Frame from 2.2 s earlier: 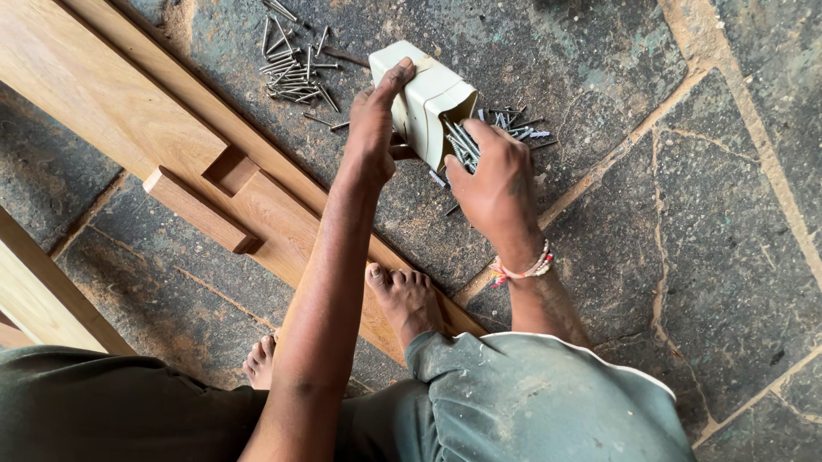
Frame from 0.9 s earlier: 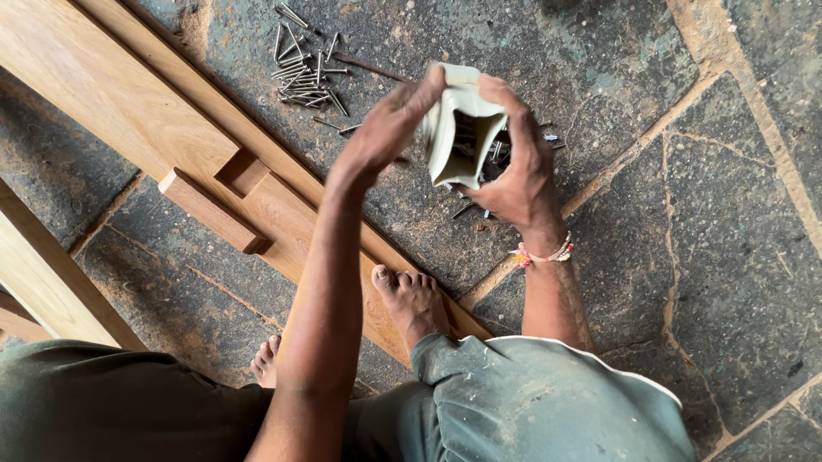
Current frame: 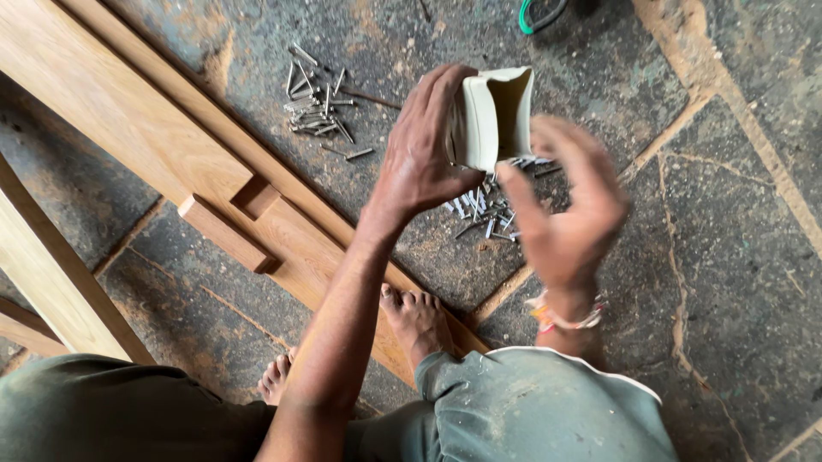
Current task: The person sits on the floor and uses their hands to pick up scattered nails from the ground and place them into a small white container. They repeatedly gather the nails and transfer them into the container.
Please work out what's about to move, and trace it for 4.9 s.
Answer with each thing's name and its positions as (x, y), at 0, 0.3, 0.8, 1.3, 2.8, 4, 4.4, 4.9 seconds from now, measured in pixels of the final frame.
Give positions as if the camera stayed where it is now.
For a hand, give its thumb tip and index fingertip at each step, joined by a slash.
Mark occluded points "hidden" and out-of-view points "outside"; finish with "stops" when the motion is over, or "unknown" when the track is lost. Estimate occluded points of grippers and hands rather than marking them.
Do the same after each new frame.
white plastic container: (488, 119) (491, 113) (475, 102) (447, 90) (410, 77) (434, 86) (436, 87) (438, 96)
handful of nails and screws: (523, 156) (523, 156) (523, 156) (523, 156) (491, 177) (491, 180) (491, 180) (505, 179)
left hand: (482, 163)/(461, 64) (489, 154)/(471, 84) (488, 145)/(456, 82) (468, 116)/(417, 60) (426, 100)/(354, 33) (441, 119)/(397, 45) (444, 121)/(403, 51) (440, 129)/(408, 56)
right hand: (500, 161)/(546, 112) (486, 146)/(502, 128) (519, 128)/(534, 91) (580, 102)/(574, 91) (479, 194)/(500, 159) (493, 186)/(498, 168) (493, 186)/(499, 172) (506, 187)/(512, 181)

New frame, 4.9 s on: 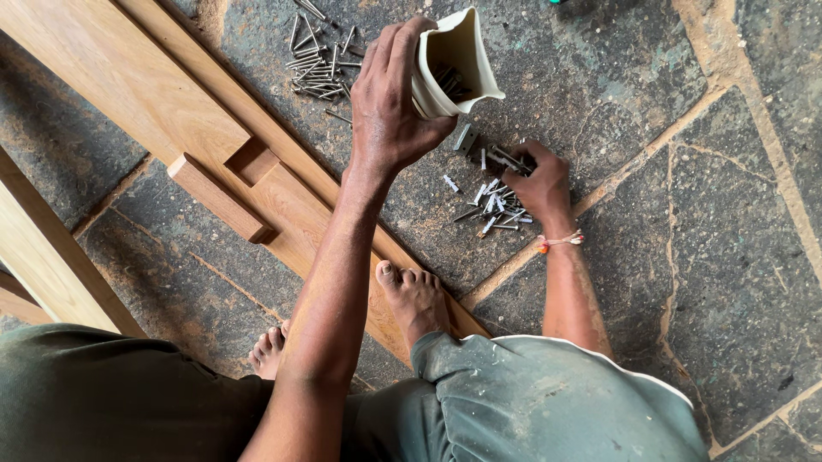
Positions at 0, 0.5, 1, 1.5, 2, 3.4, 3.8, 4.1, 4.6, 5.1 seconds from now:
white plastic container: (452, 67) (466, 94) (476, 117) (477, 114) (404, 76) (400, 53) stops
handful of nails and screws: (510, 160) (552, 147) (502, 125) hidden hidden hidden hidden hidden hidden hidden
single long nail: hidden hidden (518, 70) (457, 2) outside hidden hidden hidden hidden hidden
left hand: (450, 103)/(425, 20) (464, 122)/(443, 48) (470, 152)/(473, 75) (475, 148)/(464, 65) (412, 113)/(374, 28) (413, 92)/outside (413, 93)/(360, 0) (412, 93)/(359, 8) stops
right hand: (508, 169)/(515, 163) (540, 154)/(547, 140) (493, 118)/(493, 100) (516, 116)/(515, 98) (480, 12)/(490, 16) (515, 223)/(545, 190) (499, 230)/(547, 189) (500, 222)/(541, 184) (486, 247)/(490, 251) (482, 214)/(488, 233)

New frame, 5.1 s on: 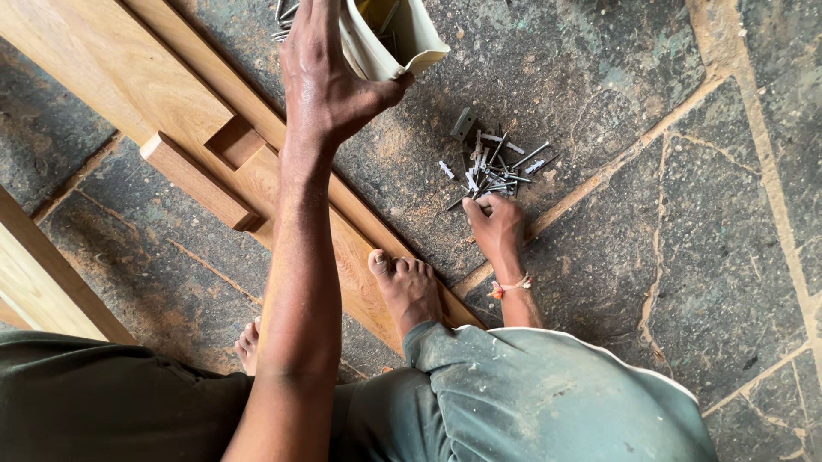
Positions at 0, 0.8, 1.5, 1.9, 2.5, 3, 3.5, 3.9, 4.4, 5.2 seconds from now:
white plastic container: (388, 36) (388, 35) (463, 72) (462, 77) (447, 69) (444, 65) (444, 65) (441, 64) (441, 66) (444, 75)
a few nails: (478, 196) (476, 195) (565, 129) hidden hidden hidden hidden hidden hidden hidden
handful of nails and wall plugs: (498, 166) (498, 166) (498, 166) (498, 166) (491, 162) (487, 164) (486, 165) (487, 166) (484, 166) (541, 160)
left hand: (403, 75)/outside (401, 74)/outside (467, 96)/(451, 10) (467, 106)/(456, 22) (456, 105)/(432, 8) (453, 103)/(431, 9) (453, 102)/(432, 9) (453, 100)/(429, 10) (447, 104)/(425, 9) (454, 106)/(430, 25)
right hand: (468, 199)/(474, 218) (470, 205)/(474, 217) (534, 127)/(536, 122) (542, 131)/(568, 108) (482, 183)/(499, 135) (475, 201)/(479, 135) (481, 186)/(477, 151) (480, 190)/(493, 139) (482, 182)/(483, 152) (521, 163)/(529, 155)

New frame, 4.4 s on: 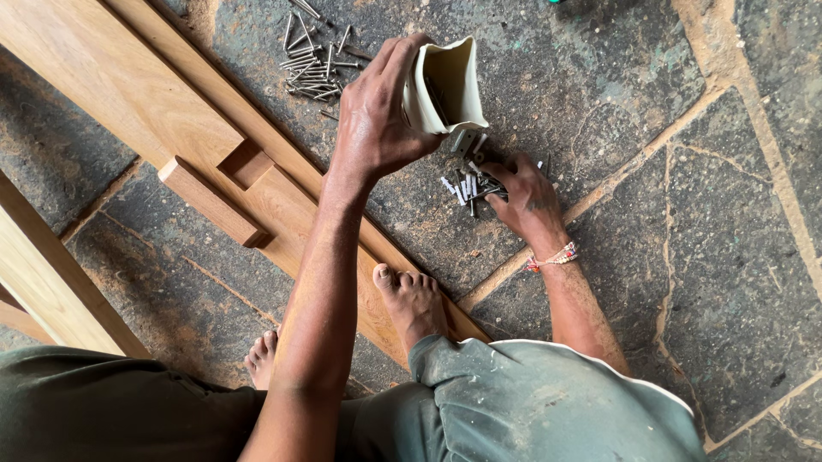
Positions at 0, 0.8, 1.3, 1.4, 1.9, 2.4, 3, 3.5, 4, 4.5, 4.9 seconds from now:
white plastic container: (443, 87) (446, 95) (469, 116) (462, 119) (472, 115) (445, 99) (446, 97) (446, 89) (448, 86) (455, 69) (459, 70)
handful of nails and wall plugs: (488, 181) (543, 174) (526, 119) (493, 116) hidden hidden hidden hidden hidden hidden hidden
handful of wall plugs and nails: (460, 189) (460, 189) (460, 189) (460, 189) (460, 189) (475, 197) (473, 177) (483, 165) (489, 183) (493, 177) (480, 169)
left hand: (450, 123)/(426, 35) (456, 124)/(431, 50) (458, 140)/(458, 66) (457, 147)/(462, 69) (463, 142)/(456, 63) (451, 132)/(425, 48) (452, 132)/(424, 46) (452, 126)/(424, 38) (446, 126)/(415, 28) (461, 101)/(437, 11) (457, 111)/(436, 12)
right hand: (488, 196)/(489, 167) (526, 177)/(533, 169) (504, 117)/(515, 110) (482, 113)/(490, 93) (549, 141)/(553, 118) (472, 213)/(525, 174) (455, 183)/(495, 147) (474, 167)/(492, 153) (468, 188)/(490, 161) (467, 186)/(512, 137) (471, 176)/(486, 147)

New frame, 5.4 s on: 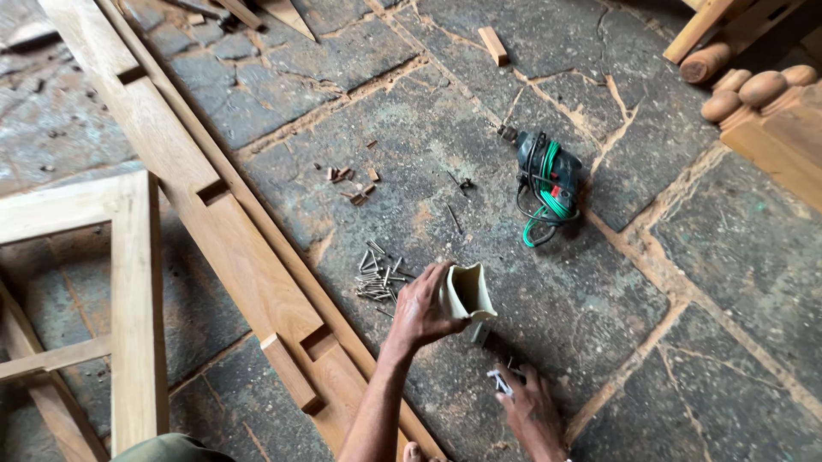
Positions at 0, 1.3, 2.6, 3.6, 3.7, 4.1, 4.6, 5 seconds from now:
white plastic container: (465, 293) (479, 322) (471, 308) (471, 308) (470, 308) (469, 307) (476, 318) (469, 311)
handful of wall plugs and nails: (501, 380) (547, 329) hidden hidden hidden hidden hidden hidden
a few wall plugs and nails: hidden (502, 388) (502, 388) (498, 378) (500, 379) (509, 378) (502, 319) hidden
left hand: (468, 319)/(452, 261) (479, 342)/(472, 294) (473, 327)/(457, 277) (476, 336)/(455, 277) (477, 334)/(454, 276) (473, 334)/(454, 276) (475, 342)/(464, 283) (470, 337)/(454, 279)
right hand: (501, 398)/(501, 364) (535, 317)/(537, 313) (528, 427)/(536, 400) (493, 388)/(501, 375) (498, 389)/(505, 380) (509, 388)/(514, 382) (508, 332)/(514, 319) (510, 390)/(521, 371)

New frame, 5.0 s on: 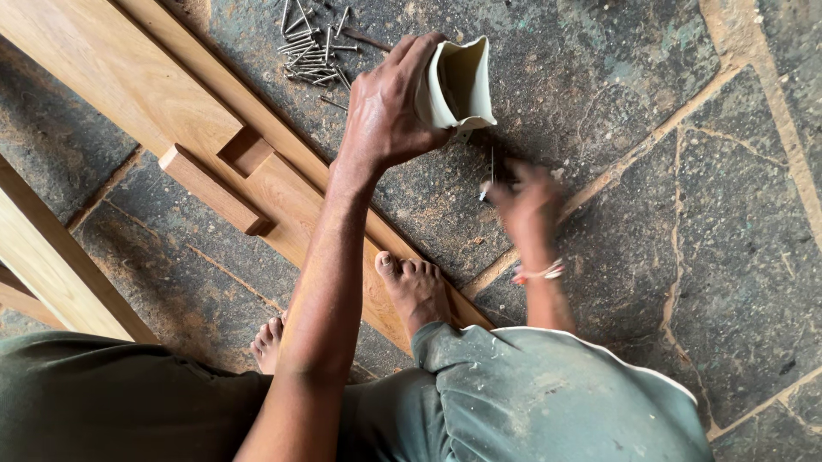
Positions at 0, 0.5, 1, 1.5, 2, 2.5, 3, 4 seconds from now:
white plastic container: (457, 85) (460, 88) (459, 88) (460, 91) (468, 103) (472, 104) (463, 94) (457, 90)
nail with a wall plug: (488, 181) (493, 182) (490, 178) (510, 177) (505, 107) hidden hidden hidden
left hand: (457, 121)/(438, 33) (457, 124)/(444, 37) (458, 125)/(444, 36) (456, 126)/(443, 38) (453, 134)/(456, 51) (458, 142)/(457, 51) (458, 134)/(445, 44) (450, 131)/(437, 40)
right hand: (495, 177)/(510, 156) (490, 191)/(495, 183) (494, 190)/(495, 182) (515, 177)/(514, 174) (513, 127)/(515, 111) (533, 148)/(526, 143) (510, 193)/(515, 197) (497, 190)/(502, 188)

